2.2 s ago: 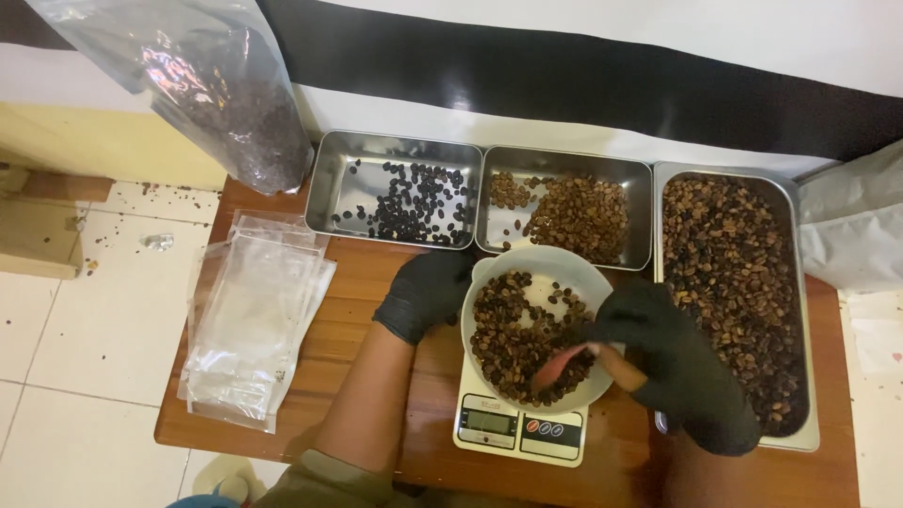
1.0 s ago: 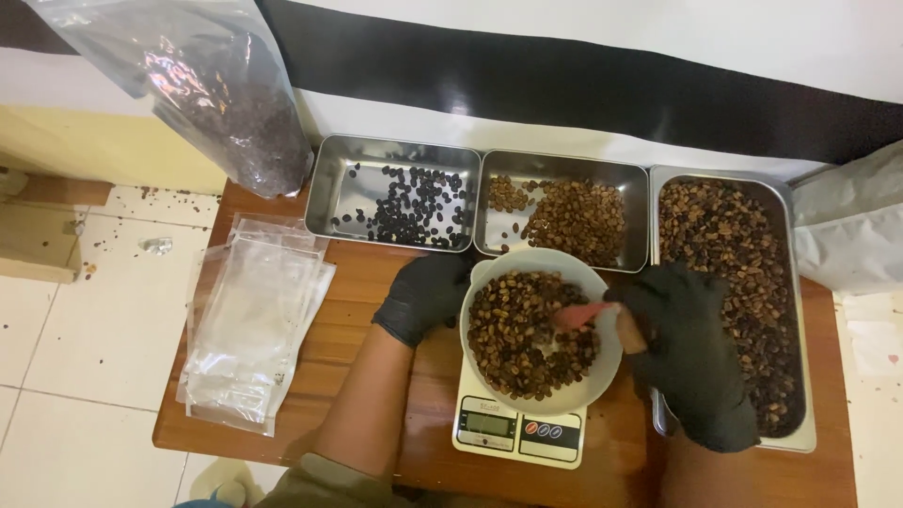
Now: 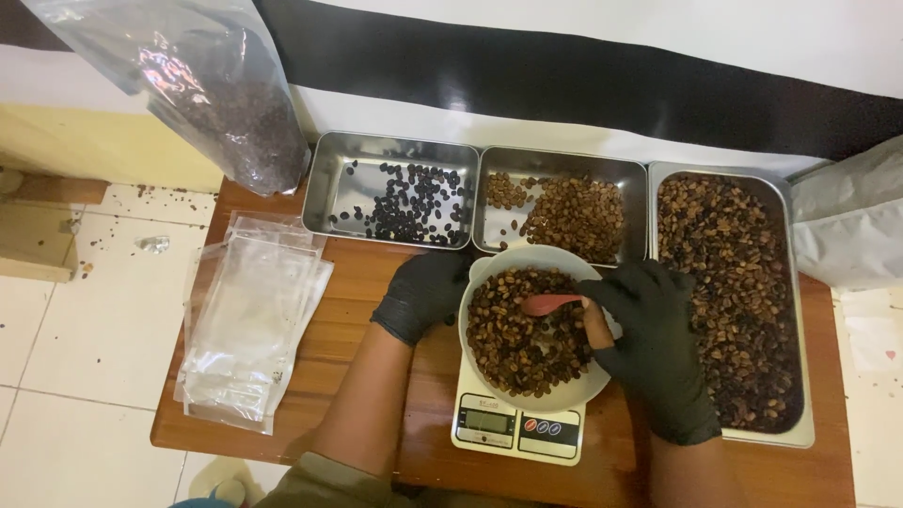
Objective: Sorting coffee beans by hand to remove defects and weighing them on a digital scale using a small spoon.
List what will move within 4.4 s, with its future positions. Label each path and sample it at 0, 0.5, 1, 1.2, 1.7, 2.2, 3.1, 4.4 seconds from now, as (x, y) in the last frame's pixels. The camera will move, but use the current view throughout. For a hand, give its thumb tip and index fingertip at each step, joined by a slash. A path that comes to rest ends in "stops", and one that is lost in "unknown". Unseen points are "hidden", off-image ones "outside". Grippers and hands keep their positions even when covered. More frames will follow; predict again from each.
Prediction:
small red spoon: (550, 302) (546, 310) (559, 313) (562, 322) (551, 323) (544, 316) (565, 299) (546, 322)
right hand: (592, 302)/(580, 290) (567, 309)/(565, 298) (582, 319)/(586, 312) (584, 317)/(591, 313) (577, 327)/(591, 329) (552, 349)/(567, 321) (632, 280)/(625, 280) (579, 311)/(576, 309)

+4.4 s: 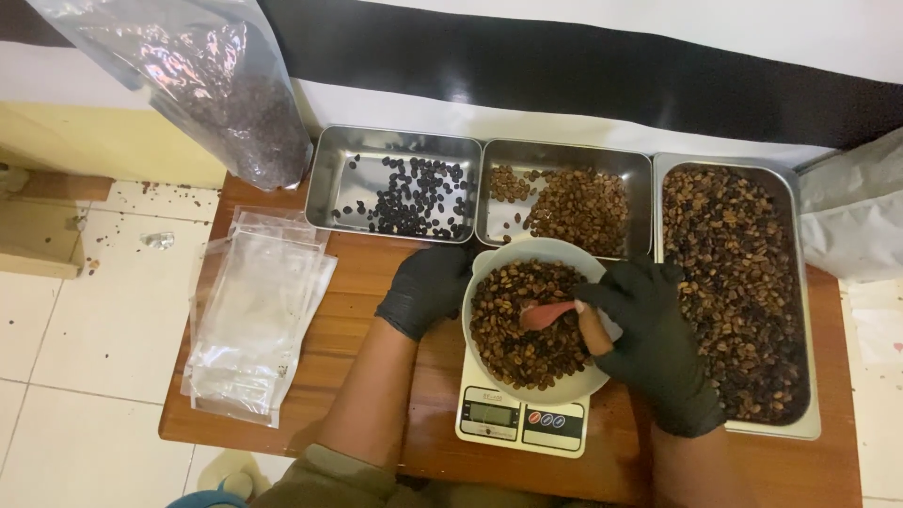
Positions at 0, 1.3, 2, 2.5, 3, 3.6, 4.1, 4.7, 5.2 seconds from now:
small red spoon: (547, 313) (526, 319) (525, 322) (528, 329) (529, 322) (528, 323) (525, 325) (518, 327) (529, 328)
right hand: (580, 302)/(577, 301) (543, 317)/(560, 306) (539, 334)/(541, 286) (543, 332)/(534, 303) (544, 317)/(545, 289) (543, 324)/(556, 308) (562, 323)/(552, 312) (539, 331)/(537, 291) (545, 335)/(545, 299)

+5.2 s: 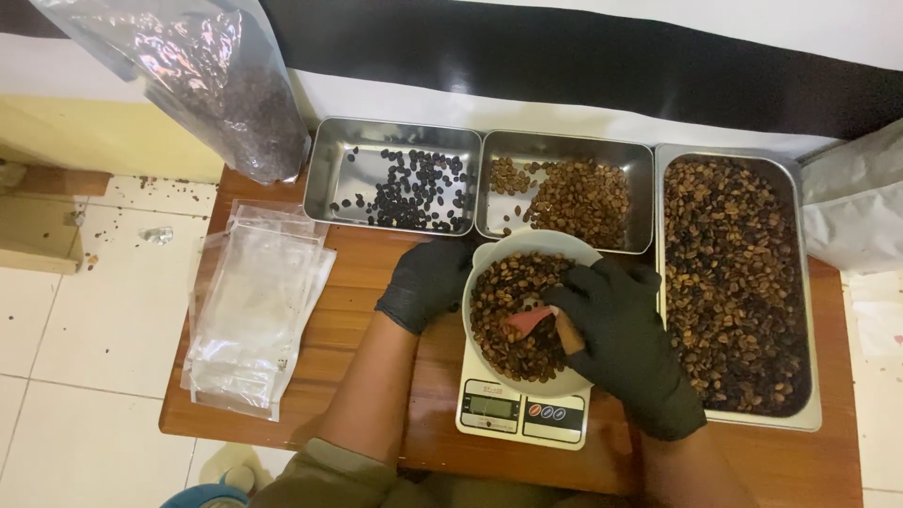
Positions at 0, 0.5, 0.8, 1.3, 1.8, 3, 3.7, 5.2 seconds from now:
small red spoon: (529, 320) (518, 331) (524, 330) (535, 325) (545, 316) (571, 283) (567, 287) (607, 233)
left hand: (494, 267)/(482, 261) (489, 269)/(476, 269) (487, 266)/(474, 271) (489, 264)/(474, 274) (495, 268)/(478, 274) (536, 294)/(536, 267) (542, 302)/(534, 282) (695, 461)/outside
right hand: (546, 327)/(546, 291) (533, 341)/(529, 296) (542, 339)/(537, 298) (558, 320)/(548, 288) (578, 296)/(556, 278) (583, 302)/(587, 272) (580, 280)/(597, 267) (660, 251)/(653, 230)

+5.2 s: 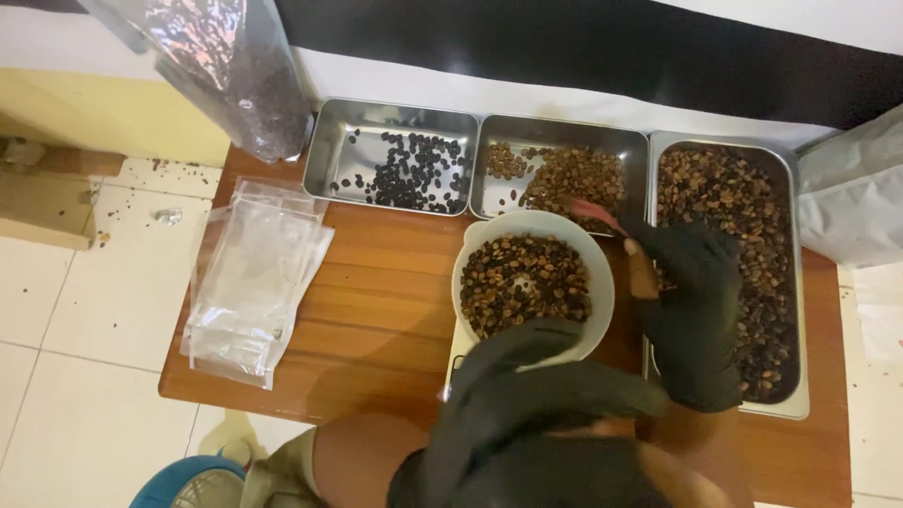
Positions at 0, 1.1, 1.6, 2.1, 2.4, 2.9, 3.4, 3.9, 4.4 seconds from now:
small red spoon: (595, 213) (568, 252) (560, 264) (562, 278) (550, 278) (560, 279) (623, 239) (613, 222) (557, 248)
left hand: (618, 362)/(617, 441) (530, 352)/(544, 287) (493, 205)/(497, 211) (456, 256)/(450, 264) (456, 263)/(449, 277) (454, 274)/(448, 283) (451, 257)/(439, 280) (452, 253)/(443, 279) (460, 265)/(447, 283)
right hand: (647, 232)/(640, 210) (593, 283)/(602, 242) (587, 281)/(590, 254) (597, 285)/(589, 259) (590, 277)/(582, 259) (587, 269)/(585, 251) (678, 238)/(663, 249) (660, 227)/(651, 226) (591, 255)/(590, 231)

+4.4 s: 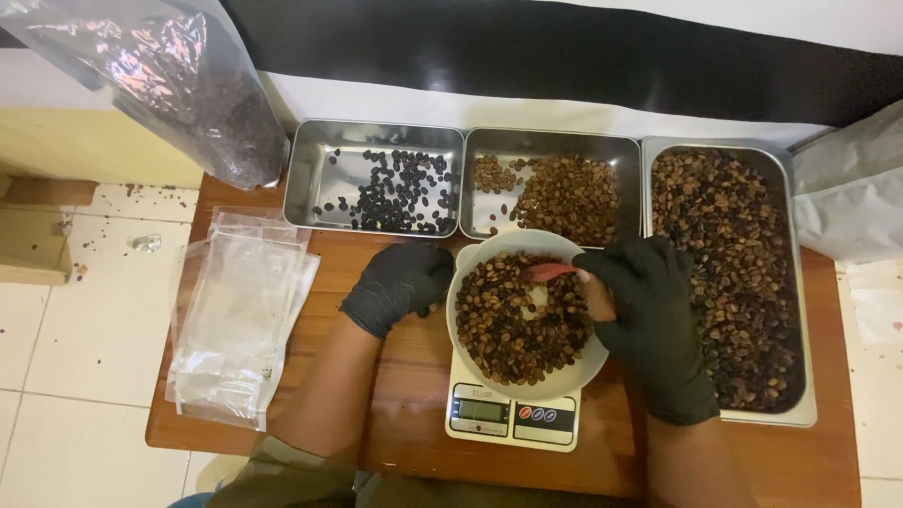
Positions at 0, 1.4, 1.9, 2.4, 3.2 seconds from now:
small red spoon: (553, 270) (539, 292) (547, 293) (551, 290) (552, 310)
right hand: (589, 276)/(586, 250) (568, 299)/(567, 262) (574, 279)/(573, 267) (576, 288)/(574, 271) (573, 301)/(570, 269)

